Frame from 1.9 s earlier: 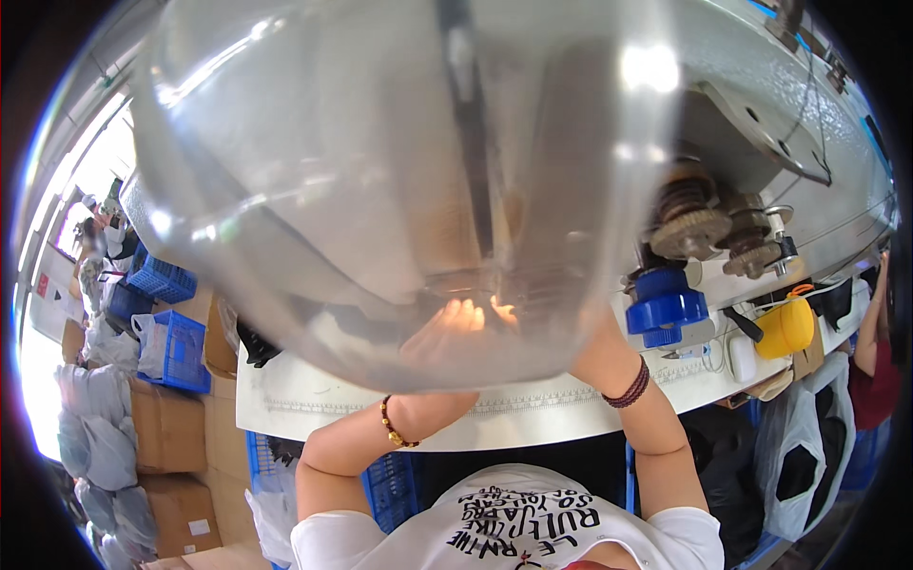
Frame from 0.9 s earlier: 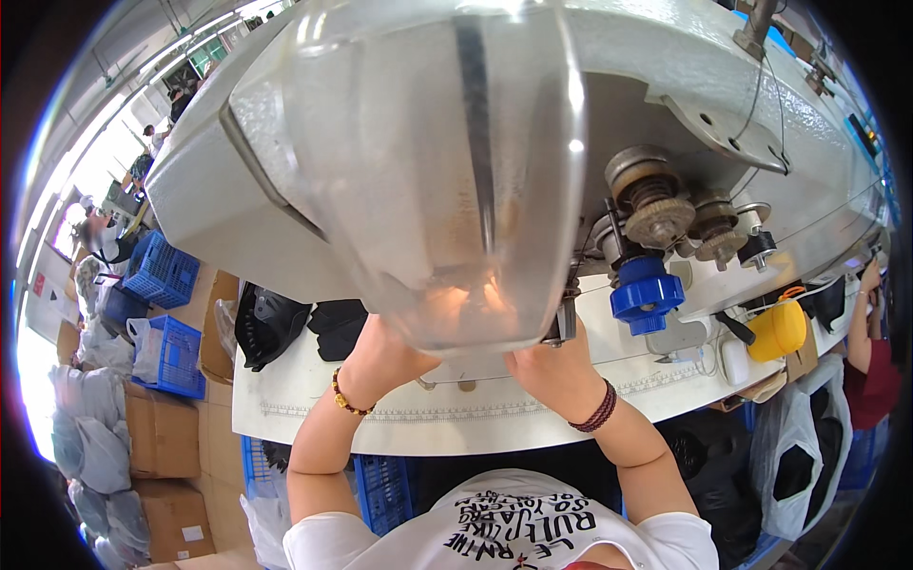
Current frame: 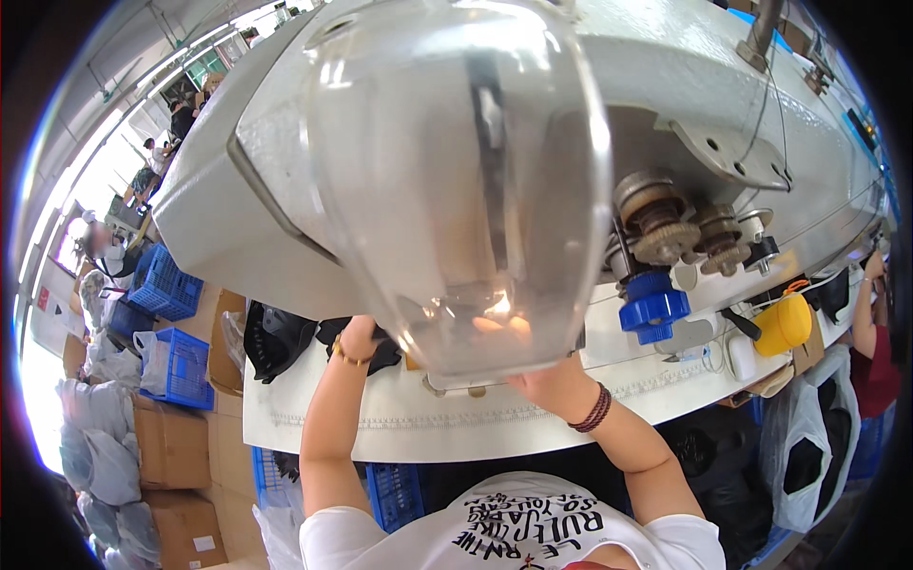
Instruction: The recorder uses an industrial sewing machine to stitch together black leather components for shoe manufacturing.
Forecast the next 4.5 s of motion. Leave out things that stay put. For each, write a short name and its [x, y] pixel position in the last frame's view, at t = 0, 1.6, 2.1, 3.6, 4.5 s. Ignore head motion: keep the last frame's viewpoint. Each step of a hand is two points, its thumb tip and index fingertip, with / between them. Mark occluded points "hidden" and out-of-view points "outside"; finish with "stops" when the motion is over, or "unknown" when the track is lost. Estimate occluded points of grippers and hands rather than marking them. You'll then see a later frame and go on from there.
black shoe upper: hidden [392, 347] [482, 394] hidden hidden
left hand: [415, 310]/[427, 288] [408, 349]/[429, 306] [486, 389]/[476, 345] [482, 378]/[482, 374] [478, 354]/[477, 332]
right hand: [493, 355]/[477, 324] [491, 384]/[473, 341] [544, 310]/[537, 285] [547, 327]/[540, 303] [549, 326]/[542, 309]

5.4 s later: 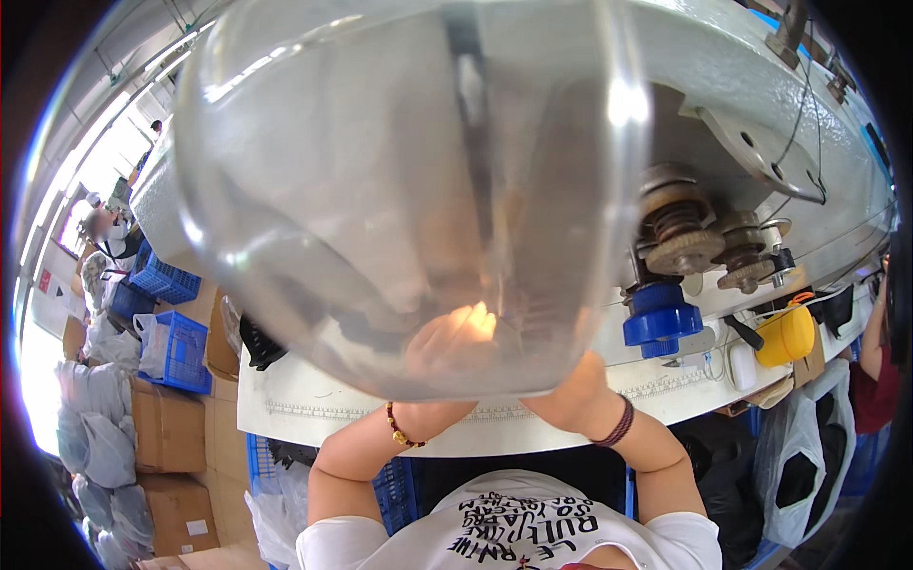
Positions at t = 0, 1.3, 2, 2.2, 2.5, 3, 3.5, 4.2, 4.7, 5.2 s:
black shoe upper: hidden [508, 367] [511, 369] [513, 368] [510, 374] [513, 378] [547, 352] [552, 382] hidden hidden
left hand: [481, 353]/[495, 326] [468, 353]/[485, 319] [448, 368]/[465, 356] [455, 368]/[467, 358] [450, 373]/[465, 365] [447, 361]/[473, 340] [445, 341]/[467, 326] [441, 314]/[477, 300] [454, 318]/[467, 311] [457, 334]/[456, 314]
right hand: [518, 374]/[514, 353] [523, 351]/[522, 339] [532, 360]/[526, 350] [531, 359]/[526, 348] [530, 361]/[527, 352] [535, 338]/[535, 319] [536, 333]/[534, 324] [534, 315]/[534, 295] [523, 350]/[514, 328] [537, 329]/[532, 307]

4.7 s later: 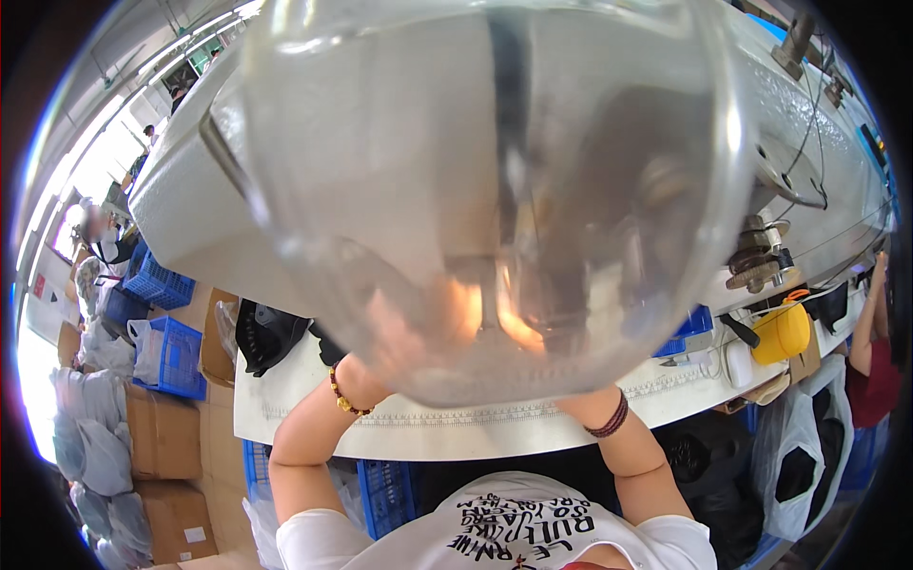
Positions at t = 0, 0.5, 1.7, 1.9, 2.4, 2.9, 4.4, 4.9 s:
black shoe upper: hidden hidden [639, 328] [619, 358] [490, 396] [358, 374] [279, 330] [279, 330]
left hand: [451, 323]/[464, 315] [455, 338]/[453, 318] [536, 360]/[581, 340] [521, 338]/[588, 322] [440, 411]/[485, 362] [272, 434]/[298, 400] [384, 315]/[376, 300] [363, 319]/[354, 295]
right hand: [521, 353]/[512, 332] [534, 331]/[529, 310] [677, 323]/[668, 310] [685, 384]/[685, 377] [594, 404]/[582, 405] [431, 430]/[411, 380] [707, 445]/[714, 431] [698, 446]/[700, 437]

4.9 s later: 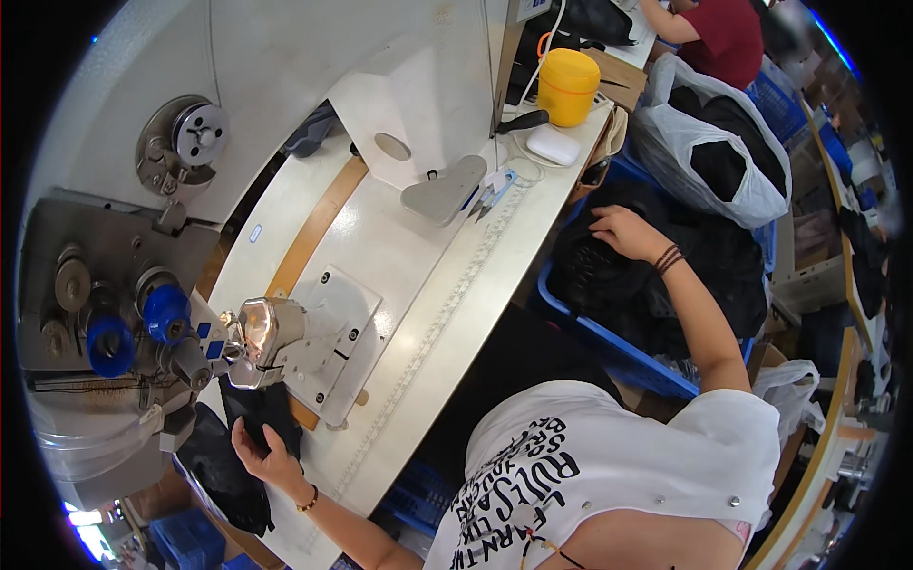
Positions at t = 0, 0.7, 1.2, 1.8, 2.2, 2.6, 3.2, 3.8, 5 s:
black shoe upper: [596, 265] [306, 373] [327, 392] [330, 400] [332, 399] [331, 397] [325, 391] [317, 396] [335, 360]
small black leather piece: [260, 416] [264, 429] [269, 476] [262, 487] [254, 490] [255, 488] [252, 467] [275, 432] [331, 418]
left hand: [261, 429]/[239, 421] [288, 435]/[247, 421] [300, 394]/[286, 378] [295, 400]/[276, 363] [286, 397]/[271, 368] [290, 396]/[275, 370] [285, 396]/[271, 370] [259, 390]/[249, 372] [294, 385]/[272, 362]
right hand: [598, 236]/[593, 228] [362, 357]/[336, 365] [349, 349]/[311, 354] [342, 355]/[308, 356] [355, 346]/[304, 351] [354, 342]/[300, 349] [352, 346]/[308, 354] [330, 339]/[299, 351] [308, 309]/[280, 290]

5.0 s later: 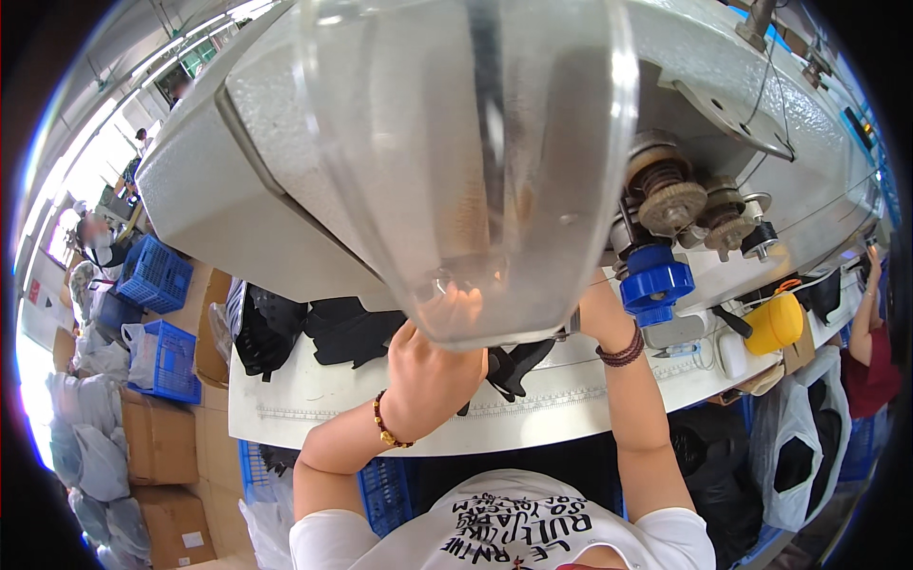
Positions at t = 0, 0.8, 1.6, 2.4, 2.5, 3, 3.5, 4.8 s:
black shoe upper: [516, 359] [503, 357] [503, 382] [506, 368] [505, 369] [509, 377] [509, 367] [507, 341]
small black leather piece: [468, 392] [448, 376] [482, 392] [494, 377] [494, 378] hidden hidden hidden
left hand: [462, 339]/[473, 310] [442, 363]/[457, 326] [468, 367]/[475, 347] [470, 373]/[482, 351] [469, 374]/[482, 351] [471, 368]/[479, 353] [468, 348]/[475, 339] [476, 349]/[491, 324]
right hand: [532, 304]/[525, 266] [504, 372]/[507, 334] [513, 371]/[522, 366] [518, 368]/[515, 349] [517, 371]/[513, 361] [519, 360]/[523, 352] [518, 350]/[520, 331] [516, 332]/[510, 306]

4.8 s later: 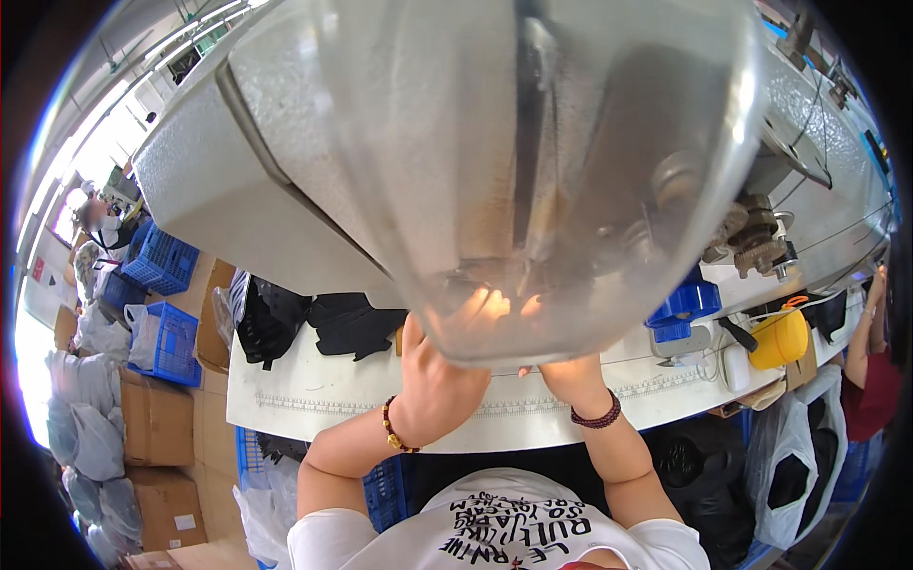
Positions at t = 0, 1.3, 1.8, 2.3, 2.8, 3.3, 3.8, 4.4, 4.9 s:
black shoe upper: [514, 342] [509, 340] [516, 334] [504, 328] [517, 357] [549, 355] [527, 368] [499, 358] [497, 343]
left hand: [482, 348]/[498, 324] [477, 355]/[478, 348] [458, 332]/[481, 302] [442, 318]/[473, 297] [449, 326]/[466, 312] [447, 333]/[471, 311] [458, 336]/[464, 321] [462, 333]/[470, 310] [460, 332]/[471, 312]
right hand: [523, 333]/[518, 306] [540, 356]/[534, 326] [545, 331]/[540, 318] [543, 342]/[536, 326] [537, 355]/[518, 312] [537, 350]/[531, 328] [515, 359]/[513, 329] [509, 353]/[505, 296] [514, 352]/[505, 302]

